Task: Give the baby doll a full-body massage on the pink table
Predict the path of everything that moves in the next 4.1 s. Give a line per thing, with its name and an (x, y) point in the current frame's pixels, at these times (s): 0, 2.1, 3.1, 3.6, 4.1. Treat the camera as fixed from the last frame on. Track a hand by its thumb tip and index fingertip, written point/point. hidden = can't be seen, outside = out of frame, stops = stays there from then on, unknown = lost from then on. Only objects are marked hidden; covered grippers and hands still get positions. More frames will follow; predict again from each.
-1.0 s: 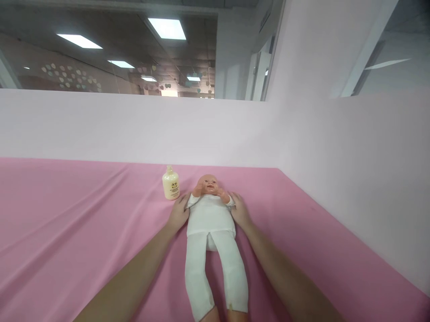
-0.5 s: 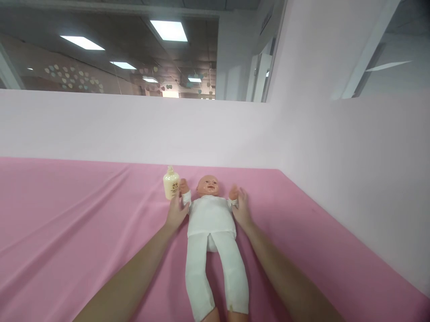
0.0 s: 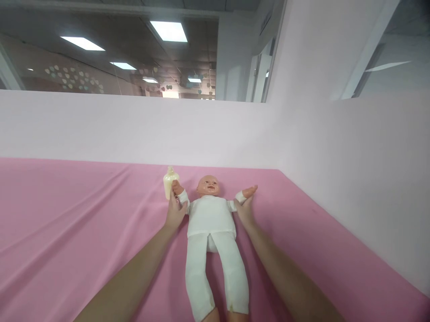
left hand: (186, 200)/(173, 185) (195, 204)/(195, 195) (192, 203)/(192, 193) stops

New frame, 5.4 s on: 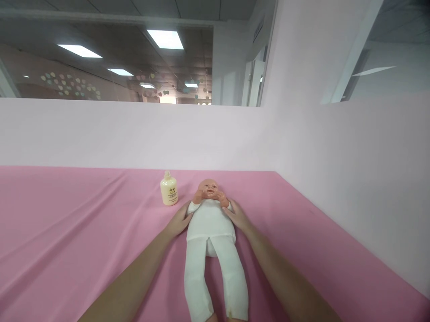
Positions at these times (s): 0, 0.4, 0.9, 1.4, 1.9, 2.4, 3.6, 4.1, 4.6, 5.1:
left hand: (195, 212)/(196, 200) (185, 203)/(173, 191) (194, 210)/(194, 202) (189, 206)/(186, 195) (183, 203)/(172, 191) (195, 209)/(195, 200) unknown
right hand: (224, 208)/(224, 199) (240, 198)/(250, 191) (225, 207)/(226, 198) (237, 199)/(241, 190) (246, 198)/(247, 191) (230, 203)/(226, 199) (230, 204)/(231, 194) (247, 198)/(251, 191) (227, 205)/(226, 196) (234, 201)/(234, 193)

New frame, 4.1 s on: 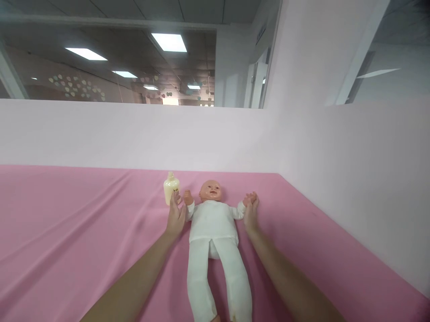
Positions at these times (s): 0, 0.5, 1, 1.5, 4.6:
left hand: (186, 203)/(175, 191) (196, 210)/(196, 197) (194, 209)/(189, 194) (190, 205)/(180, 191) (173, 200)/(167, 193)
right hand: (249, 200)/(253, 193) (229, 207)/(228, 198) (236, 203)/(236, 195) (249, 200)/(250, 193) (262, 201)/(262, 195)

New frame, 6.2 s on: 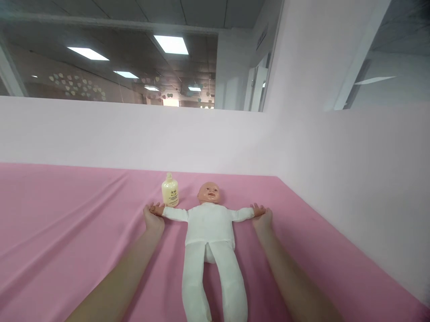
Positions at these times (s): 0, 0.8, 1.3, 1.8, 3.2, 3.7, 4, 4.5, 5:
left hand: (151, 201)/(156, 198) (156, 197)/(156, 198) (187, 200)/(187, 192) (196, 204)/(197, 195) (201, 209)/(203, 201) unknown
right hand: (266, 205)/(261, 200) (264, 201)/(261, 198) (234, 204)/(235, 194) (222, 212)/(220, 200) (220, 214)/(214, 204) (229, 209)/(239, 197) (231, 209)/(238, 198) (231, 208)/(237, 199) (234, 207)/(236, 203)

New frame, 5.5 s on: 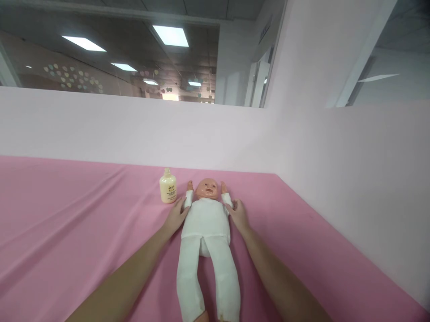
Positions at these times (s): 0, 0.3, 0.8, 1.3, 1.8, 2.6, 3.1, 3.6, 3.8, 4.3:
left hand: (189, 206)/(187, 198) (189, 207)/(188, 198) (189, 206)/(189, 199) (188, 206)/(187, 196) (186, 211)/(183, 211) (187, 205)/(185, 201) (187, 206)/(188, 198) (190, 209)/(191, 203) (188, 208)/(189, 199) (189, 208)/(187, 197)
right hand: (227, 204)/(231, 202) (229, 204)/(229, 207) (230, 205)/(231, 211) (232, 207)/(230, 201) (232, 212)/(233, 211) (229, 202)/(233, 196) (231, 203)/(232, 200) (227, 206)/(227, 200) (228, 206)/(230, 196) (232, 207)/(231, 198)

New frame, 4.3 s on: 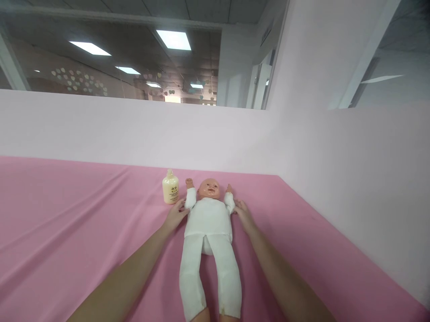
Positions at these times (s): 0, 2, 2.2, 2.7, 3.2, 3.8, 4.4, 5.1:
left hand: (191, 209)/(189, 198) (191, 210)/(189, 206) (189, 206)/(187, 202) (189, 206)/(191, 202) (191, 209)/(191, 198) (185, 211)/(182, 210) (190, 207)/(190, 203) (189, 206)/(189, 200)
right hand: (234, 208)/(233, 200) (227, 212)/(226, 203) (229, 206)/(231, 200) (230, 205)/(229, 201) (229, 208)/(233, 196) (231, 214)/(233, 212) (231, 207)/(229, 200) (230, 206)/(229, 200)

